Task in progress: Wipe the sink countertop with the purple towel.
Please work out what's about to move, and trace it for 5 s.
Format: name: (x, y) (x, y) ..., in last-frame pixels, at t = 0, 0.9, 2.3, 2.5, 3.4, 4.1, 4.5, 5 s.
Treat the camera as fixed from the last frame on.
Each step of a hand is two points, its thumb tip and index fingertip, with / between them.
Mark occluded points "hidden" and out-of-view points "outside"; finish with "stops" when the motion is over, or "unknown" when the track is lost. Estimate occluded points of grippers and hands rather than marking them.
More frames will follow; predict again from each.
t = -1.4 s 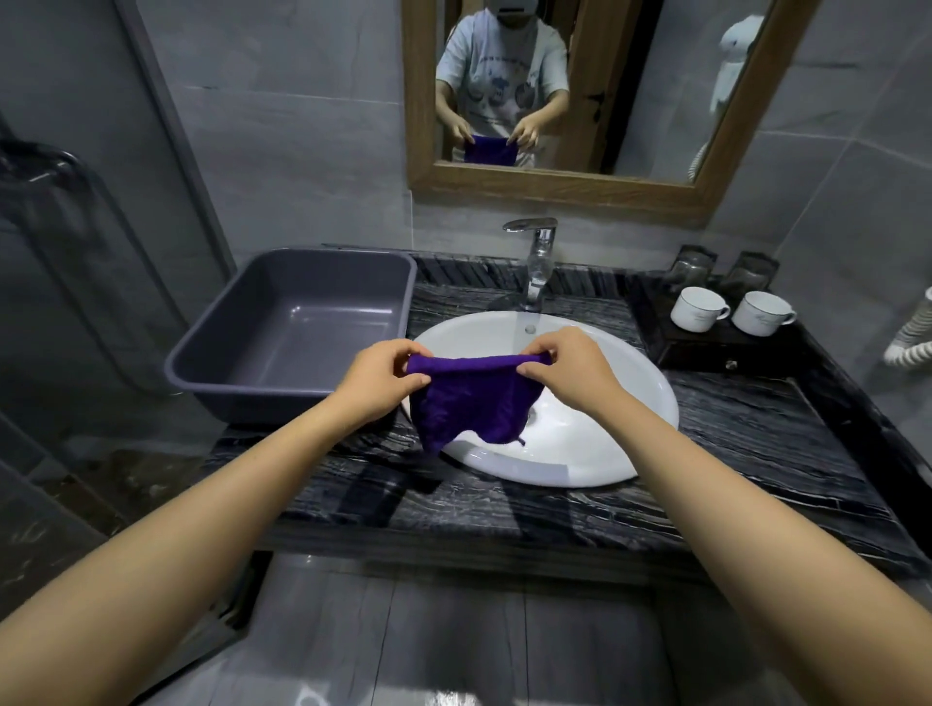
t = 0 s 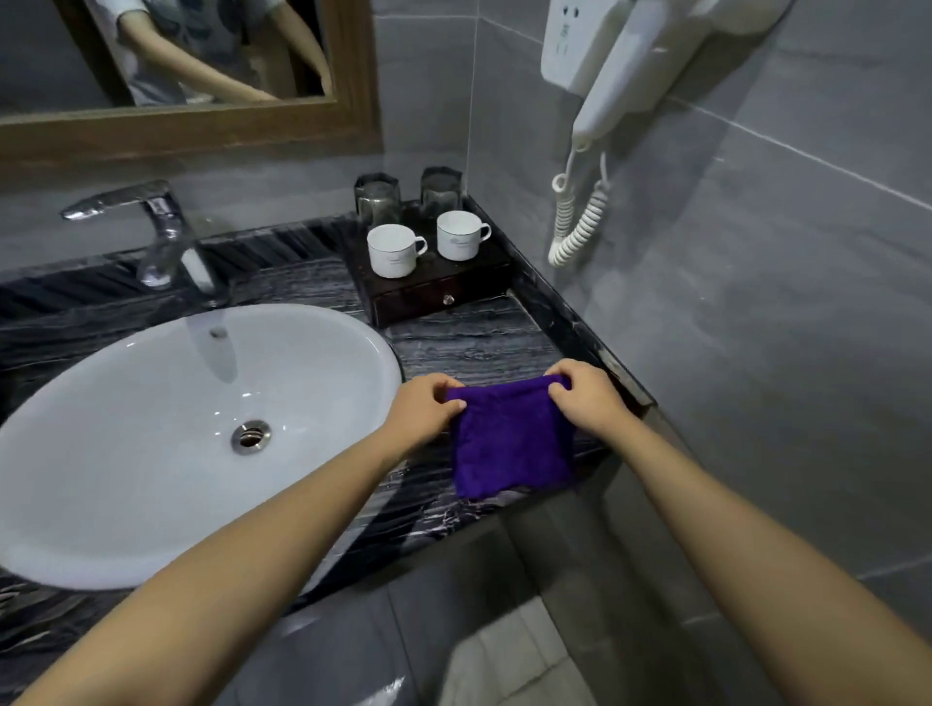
purple towel: (510, 435) (482, 359) (480, 444) (509, 395) (449, 480) (404, 492) (450, 448) (473, 421)
left hand: (462, 404)/(467, 398) (401, 377)/(388, 344) (382, 451)/(366, 412) (384, 453)/(365, 412) (353, 471)/(338, 430) (305, 497)/(291, 455) stops
right hand: (553, 387)/(544, 384) (452, 374)/(452, 342) (451, 464)/(447, 420) (482, 408)/(482, 374) (424, 495)/(423, 437) (364, 499)/(400, 451) (418, 450)/(440, 410) (444, 426)/(461, 387)

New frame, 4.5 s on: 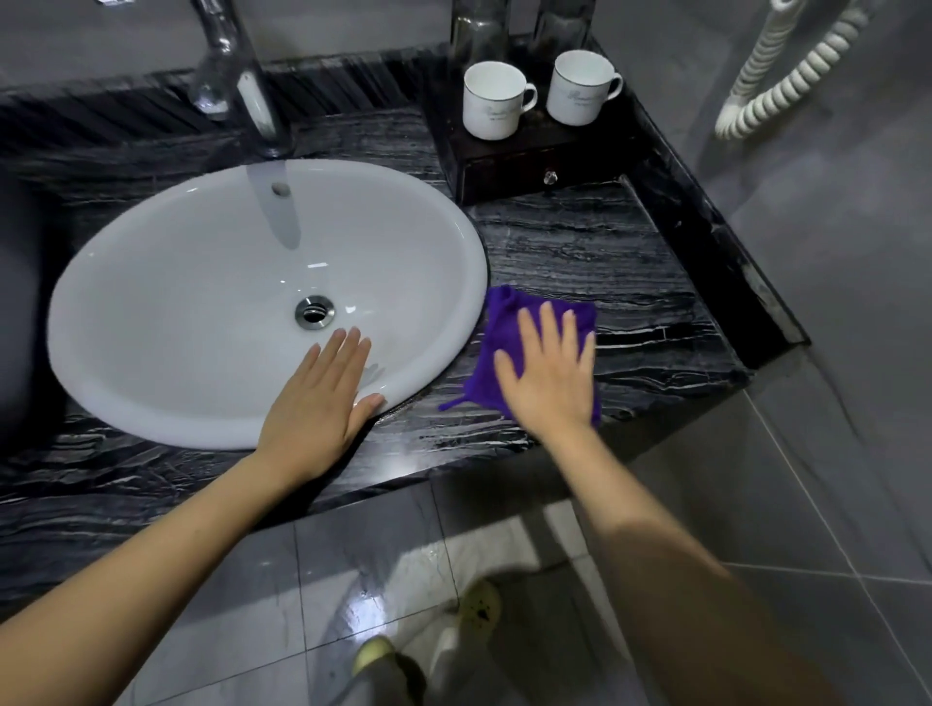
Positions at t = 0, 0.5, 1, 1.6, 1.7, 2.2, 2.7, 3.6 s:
purple towel: (536, 357) (565, 330) (431, 435) (261, 490) (255, 498) (266, 505) (181, 532) (24, 549)
left hand: (381, 390)/(361, 340) (383, 392)/(360, 342) (293, 417)/(275, 374) (180, 439)/(185, 403) (186, 457)/(196, 423) (263, 458)/(298, 402) (132, 502)/(139, 466) outside
right hand: (501, 354)/(529, 313) (532, 331)/(556, 289) (385, 433)/(439, 386) (238, 495)/(287, 447) (293, 478)/(318, 443) (293, 481)/(319, 456) (216, 488)/(213, 475) outside

